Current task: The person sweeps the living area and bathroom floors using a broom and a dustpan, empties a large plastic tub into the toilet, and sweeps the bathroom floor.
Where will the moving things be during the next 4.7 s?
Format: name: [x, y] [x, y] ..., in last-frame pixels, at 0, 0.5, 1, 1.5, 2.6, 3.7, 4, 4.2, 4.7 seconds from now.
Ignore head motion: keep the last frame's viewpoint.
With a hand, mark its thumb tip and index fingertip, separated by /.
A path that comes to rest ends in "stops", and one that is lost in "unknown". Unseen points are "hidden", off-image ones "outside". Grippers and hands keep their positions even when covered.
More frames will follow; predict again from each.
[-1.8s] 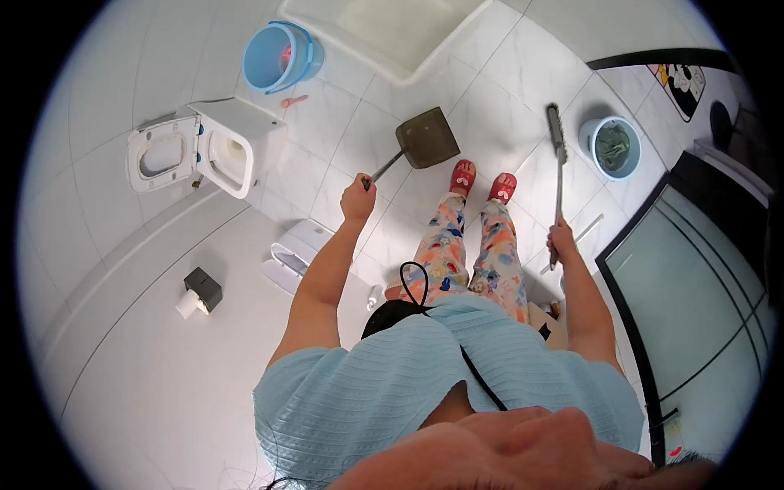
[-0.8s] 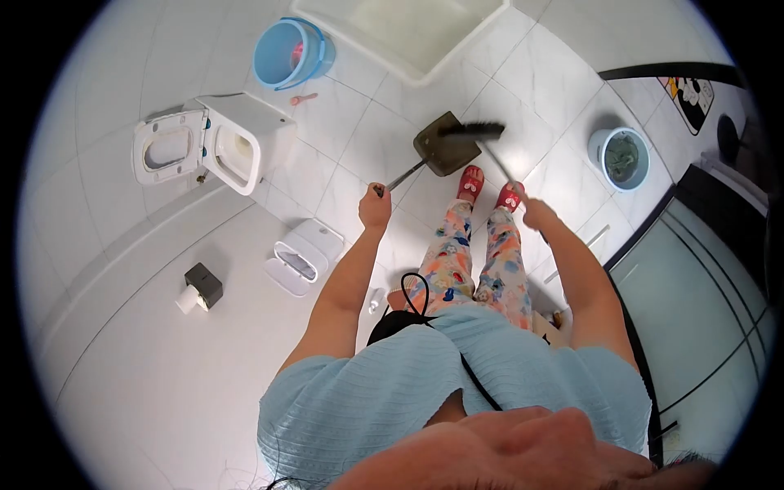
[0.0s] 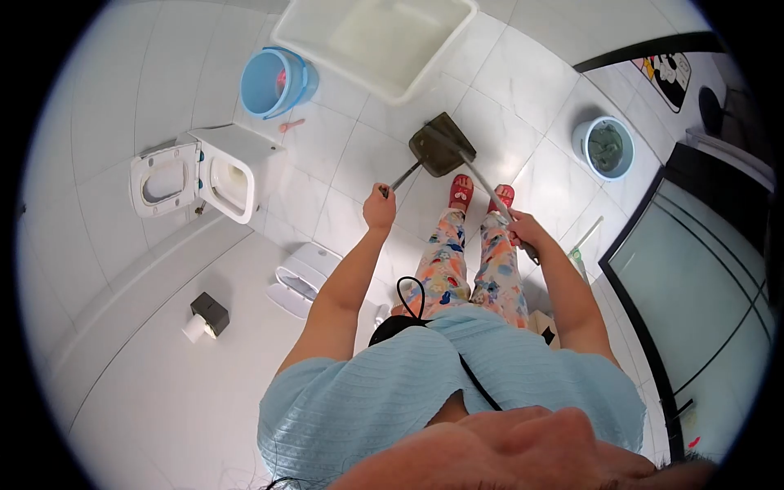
gray broom: [480, 178] [495, 190] [487, 195] [510, 207] [510, 172] [474, 172] [497, 166] [512, 173] [571, 100]
left hand: [390, 190]/[385, 189] [399, 191]/[391, 189] [404, 188]/[398, 182] [395, 183]/[389, 177] [455, 183]/[456, 161] [447, 225]/[444, 207] [428, 234]/[427, 214] [381, 238]/[377, 220] [350, 260]/[350, 255]
right hand: [511, 227]/[506, 211] [510, 237]/[509, 222] [503, 239]/[501, 235] [530, 259]/[525, 255] [507, 234]/[509, 233] [451, 198]/[453, 203] [504, 191]/[500, 185] [534, 194]/[527, 191] [611, 98]/[598, 89]

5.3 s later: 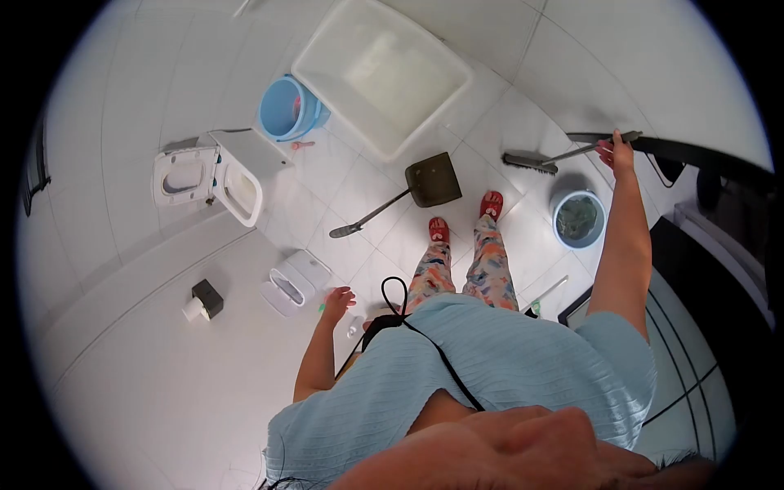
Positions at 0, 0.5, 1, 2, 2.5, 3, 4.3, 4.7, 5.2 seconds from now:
dark long-handled dustpan: [431, 181] [431, 181] [431, 181] [485, 187] [495, 203] stops
large white plastic tub: [382, 76] [382, 76] [382, 76] [382, 76] [382, 76] [382, 76] [375, 82] [359, 92] [349, 103]
left hand: [350, 294]/[350, 290] [348, 301]/[349, 297] [313, 319]/[315, 314] [301, 342]/[304, 339] [295, 335]/[298, 332] [287, 323]/[291, 320] [255, 257]/[259, 260] [257, 220]/[261, 218] [321, 145]/[320, 146]
right hand: [615, 131]/[612, 138] [610, 131]/[607, 136] [414, 233]/[417, 237] [416, 249]/[417, 251] [452, 258]/[452, 265] [438, 254]/[459, 251] [396, 147]/[405, 153] [376, 158]/[386, 160] [354, 158]/[362, 160]

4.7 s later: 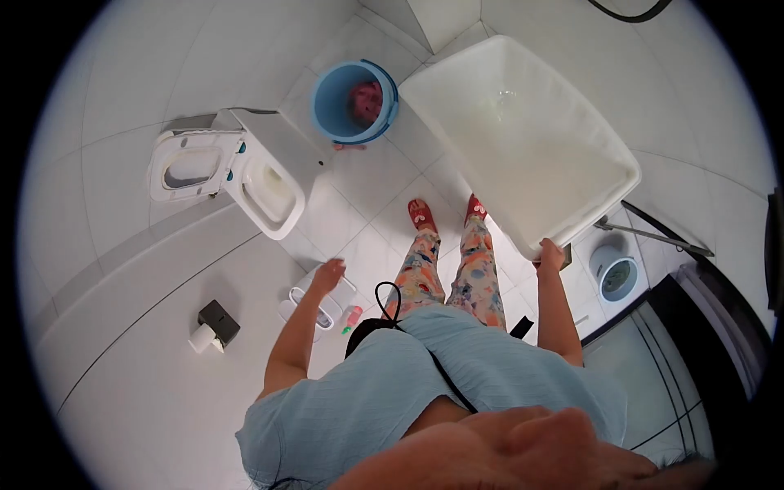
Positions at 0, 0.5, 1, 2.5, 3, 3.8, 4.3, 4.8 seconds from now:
large white plastic tub: [521, 145] [520, 160] [508, 166] [331, 206] [314, 192] [287, 202] [281, 183] [279, 173]
left hand: [343, 268]/[343, 263] [472, 199]/[460, 194] [452, 180]/[455, 186] [279, 206]/[289, 203] [258, 189]/[262, 193] [258, 193]/[237, 190] [276, 177]/[252, 172] [299, 163]/[272, 150]
right hand: [544, 241]/[545, 241] [552, 254]/[554, 254] [564, 245]/[564, 248] [461, 219]/[463, 221] [385, 257]/[385, 258] [345, 270]/[345, 276] [349, 260]/[350, 267] [351, 261]/[346, 267]

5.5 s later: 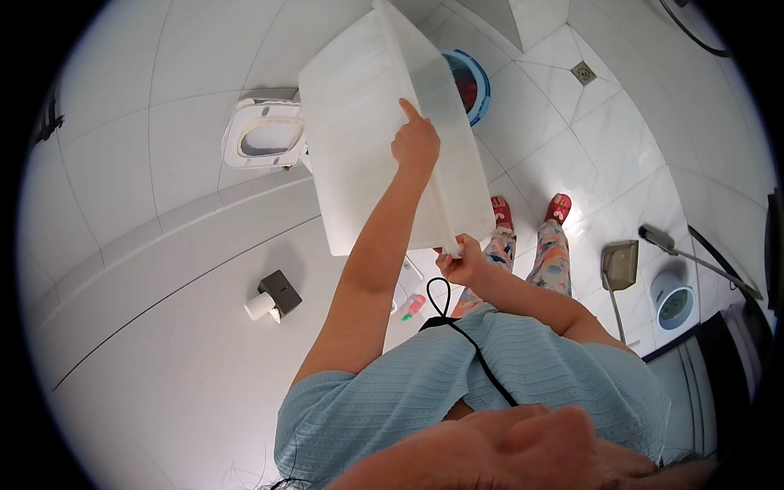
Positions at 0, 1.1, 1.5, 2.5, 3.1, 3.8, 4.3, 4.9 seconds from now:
large white plastic tub: [392, 135] [392, 133] [394, 138] [407, 87] [408, 76] [424, 85] stops
right hand: [453, 238]/[444, 241] [455, 237]/[447, 239] [458, 240]/[451, 244] [456, 203]/[446, 222] [576, 298]/[571, 297] [503, 367]/[501, 363] [466, 385]/[463, 381] [488, 398]/[488, 393]

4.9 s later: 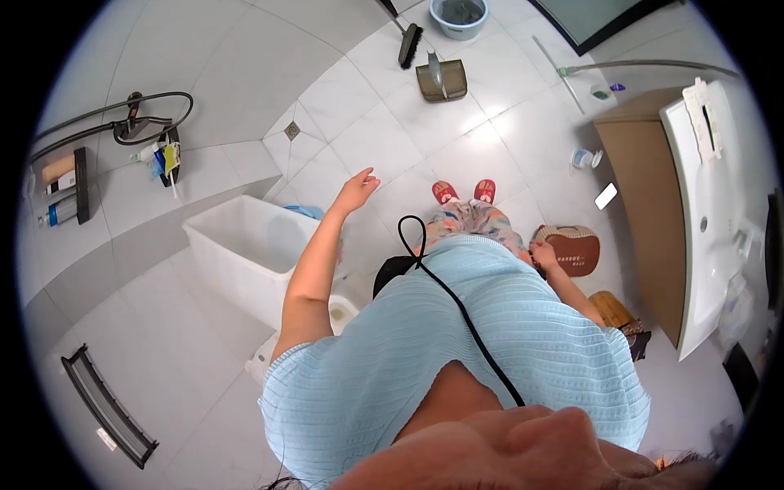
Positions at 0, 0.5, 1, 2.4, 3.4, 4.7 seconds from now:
dark long-handled dustpan: [441, 81] [441, 81] [432, 33] [335, 66] [338, 34] [370, 66]
gray broom: [396, 21] [396, 21] [396, 21] outside [372, 77] [356, 119]
left hand: [377, 183]/[370, 169] [401, 107]/[394, 96] [439, 55]/[419, 51] [345, 99]/[342, 98] [346, 68]/[341, 68] [327, 104]/[327, 108]
right hand: [531, 244]/[529, 244] [533, 203]/[532, 200] [531, 89]/[528, 90] outside [387, 61]/[378, 60] [496, 62]/[495, 63]

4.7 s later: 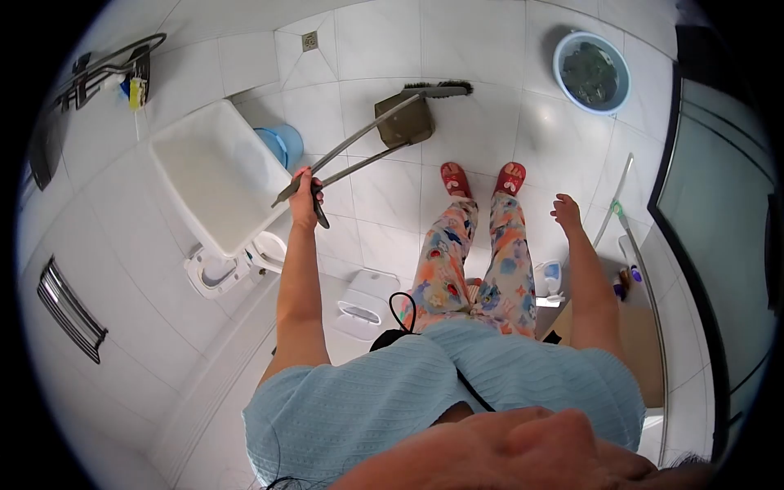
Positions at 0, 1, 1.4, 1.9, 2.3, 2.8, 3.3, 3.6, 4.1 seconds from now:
dark long-handled dustpan: [404, 121] [443, 187] [439, 240] [427, 284] [433, 288] [440, 280] [438, 279] [436, 283] [410, 320]
gray broom: [361, 131] [408, 171] [404, 223] [402, 267] [409, 272] [416, 265] [412, 267] [410, 271] [388, 309]
left hand: [309, 172]/[310, 171] [357, 197]/[356, 192] [357, 247]/[357, 241] [357, 286]/[356, 281] [369, 289]/[368, 285] [371, 288]/[370, 285] [369, 292]/[369, 288] [369, 295]/[369, 292] [348, 330]/[347, 326]
right hand: [556, 204]/[556, 196] [498, 325]/[508, 319] [565, 393]/[574, 401] [563, 404]/[575, 417] [561, 396]/[577, 408] [561, 395]/[578, 406] [561, 394]/[578, 405] [560, 395]/[579, 407] [558, 410]/[574, 422]

